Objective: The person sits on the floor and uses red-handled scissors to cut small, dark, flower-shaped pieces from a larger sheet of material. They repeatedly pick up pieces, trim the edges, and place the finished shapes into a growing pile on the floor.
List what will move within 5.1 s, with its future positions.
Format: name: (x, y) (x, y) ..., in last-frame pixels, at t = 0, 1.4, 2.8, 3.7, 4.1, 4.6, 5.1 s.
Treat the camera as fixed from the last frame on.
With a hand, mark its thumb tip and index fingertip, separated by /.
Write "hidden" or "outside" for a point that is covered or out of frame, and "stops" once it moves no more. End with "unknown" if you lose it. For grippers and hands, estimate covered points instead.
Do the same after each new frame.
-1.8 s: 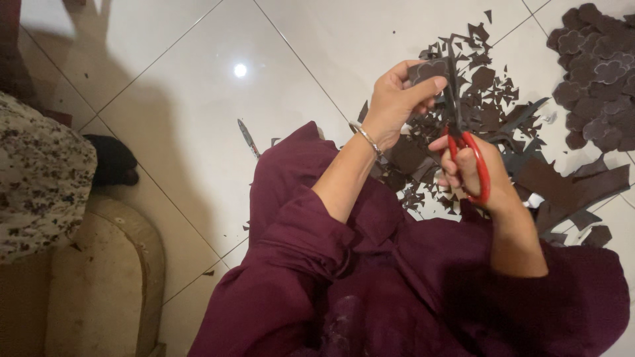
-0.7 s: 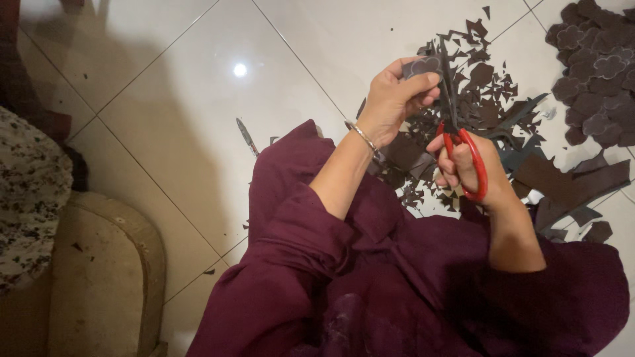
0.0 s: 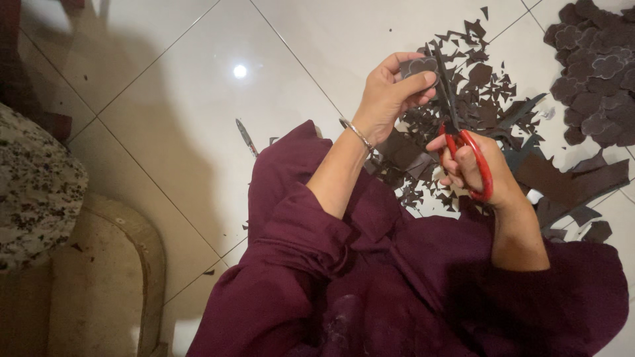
red-handled scissors: (453, 127) (452, 122) (456, 127) (457, 124) (456, 125) (467, 118) (453, 121)
dark flower-shaped piece: (420, 70) (429, 81) (419, 68) (422, 68) (419, 67) (421, 70) (431, 80)
left hand: (429, 75)/(425, 58) (438, 85)/(435, 65) (427, 69)/(422, 70) (431, 73)/(421, 74) (428, 74)/(419, 72) (425, 77)/(426, 72) (437, 86)/(436, 91)
right hand: (461, 145)/(431, 148) (466, 147)/(427, 145) (465, 147)/(437, 147) (469, 141)/(439, 150) (470, 142)/(440, 153) (468, 135)/(439, 131) (454, 145)/(429, 130)

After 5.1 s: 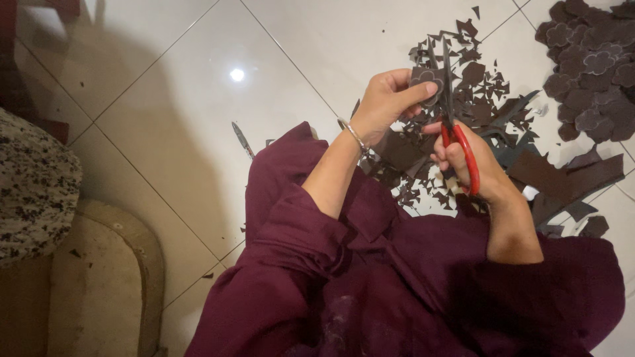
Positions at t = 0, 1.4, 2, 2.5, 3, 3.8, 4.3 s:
left hand: (431, 86)/(431, 90) (430, 87)/(428, 93) (430, 92)/(422, 100) (431, 87)/(425, 97) (429, 86)/(421, 87) (426, 85)/(421, 88) (431, 86)/(424, 92)
right hand: (450, 144)/(425, 130) (473, 148)/(442, 152) (462, 142)/(431, 151) (460, 141)/(429, 149) (465, 138)/(434, 151) (447, 140)/(430, 133) (455, 146)/(425, 134)

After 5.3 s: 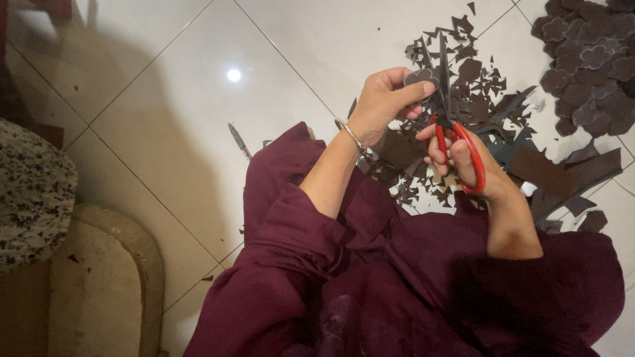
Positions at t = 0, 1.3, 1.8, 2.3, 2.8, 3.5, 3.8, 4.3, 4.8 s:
red-handled scissors: (443, 119) (447, 127) (445, 127) (440, 121) (447, 124) (492, 102) (495, 100) (511, 98) (505, 99)
dark flower-shaped piece: (421, 81) (415, 85) (414, 85) (418, 83) (416, 85) (445, 113) (448, 111) (449, 115) (446, 117)
left hand: (429, 85)/(424, 91) (425, 92)/(420, 96) (423, 91)/(418, 95) (427, 88)/(420, 94) (423, 91)/(417, 94) (434, 99)/(442, 110) (436, 106)/(436, 114) stops
right hand: (461, 143)/(421, 137) (465, 145)/(431, 150) (464, 143)/(428, 150) (456, 140)/(424, 148) (459, 131)/(434, 154) (450, 120)/(464, 110) (455, 117)/(470, 107) (467, 115)/(483, 105) (461, 115)/(475, 106)

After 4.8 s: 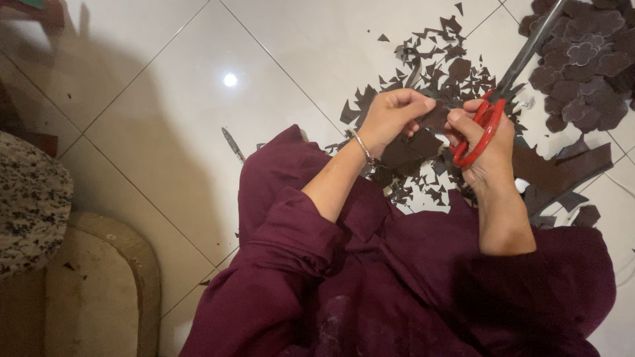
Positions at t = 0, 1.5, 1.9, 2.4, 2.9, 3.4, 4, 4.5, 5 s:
red-handled scissors: (496, 97) (633, 148) (623, 133) (592, 128) (515, 116) (474, 92) (471, 94) (466, 93) (421, 110)
dark flower-shaped piece: (438, 116) (598, 38) (585, 58) stops
dark flower-shaped piece: hidden hidden hidden hidden (397, 102) (425, 105) (433, 107) (400, 86) (393, 75)
dark strip with traced flowers: hidden hidden hidden hidden (384, 103) (403, 99) (412, 136) (412, 136) hidden
left hand: (431, 102)/(430, 110) (577, 43)/(560, 23) (406, 139)/(411, 112) (373, 128)/(372, 111) (387, 115)/(382, 104) (410, 108)/(406, 93) (413, 114)/(414, 88) (403, 95)/(403, 76) (399, 77)/(394, 70)
right hand: (453, 114)/(467, 105) outside outside (608, 112)/(616, 106) (518, 93)/(519, 97) (436, 107)/(454, 106) (443, 112)/(457, 106) (445, 102)/(441, 109) (412, 129)/(404, 126)

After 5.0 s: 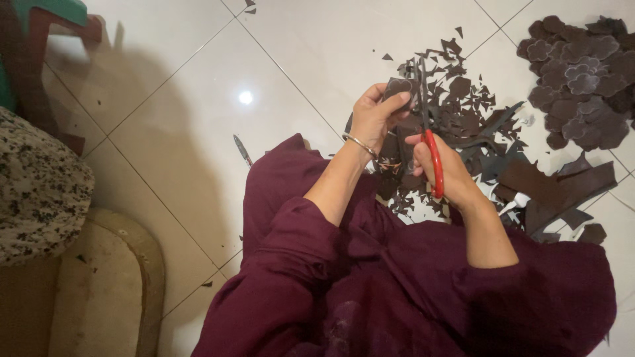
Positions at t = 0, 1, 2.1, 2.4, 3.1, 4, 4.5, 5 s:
red-handled scissors: (426, 127) (425, 128) (427, 130) (426, 128) (429, 127) (455, 115) (440, 123) (436, 127)
dark flower-shaped piece: (399, 93) (405, 92) (407, 92) (407, 92) (405, 90) (409, 101) (415, 100) (413, 95)
left hand: (404, 95)/(400, 89) (412, 96)/(406, 83) (413, 98)/(408, 83) (413, 97)/(409, 81) (410, 94)/(408, 79) (404, 105)/(417, 97) (416, 110)/(414, 93) (414, 107)/(414, 94)
right hand: (416, 145)/(409, 143) (427, 144)/(406, 144) (435, 145)/(406, 147) (430, 142)/(406, 148) (432, 141)/(412, 152) (446, 125)/(434, 135) (442, 138)/(422, 138) (441, 142)/(415, 141)

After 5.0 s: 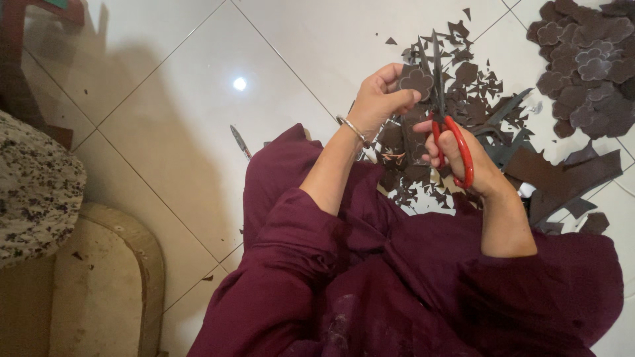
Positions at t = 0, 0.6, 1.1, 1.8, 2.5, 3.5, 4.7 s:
red-handled scissors: (440, 115) (437, 117) (439, 119) (440, 116) (440, 121) (442, 131) (437, 118)
dark flower-shaped piece: (416, 81) (410, 80) (407, 77) (414, 82) (410, 80) (403, 91) (404, 84)
left hand: (416, 93)/(417, 79) (421, 84)/(418, 83) (417, 82)/(411, 79) (421, 93)/(420, 88) (418, 84)/(414, 92) (412, 98)/(407, 102) (414, 90)/(411, 91)
right hand: (444, 130)/(417, 129) (449, 130)/(416, 140) (449, 130)/(428, 149) (441, 135)/(421, 132) (450, 136)/(425, 143) (452, 148)/(434, 157) (439, 128)/(422, 143)

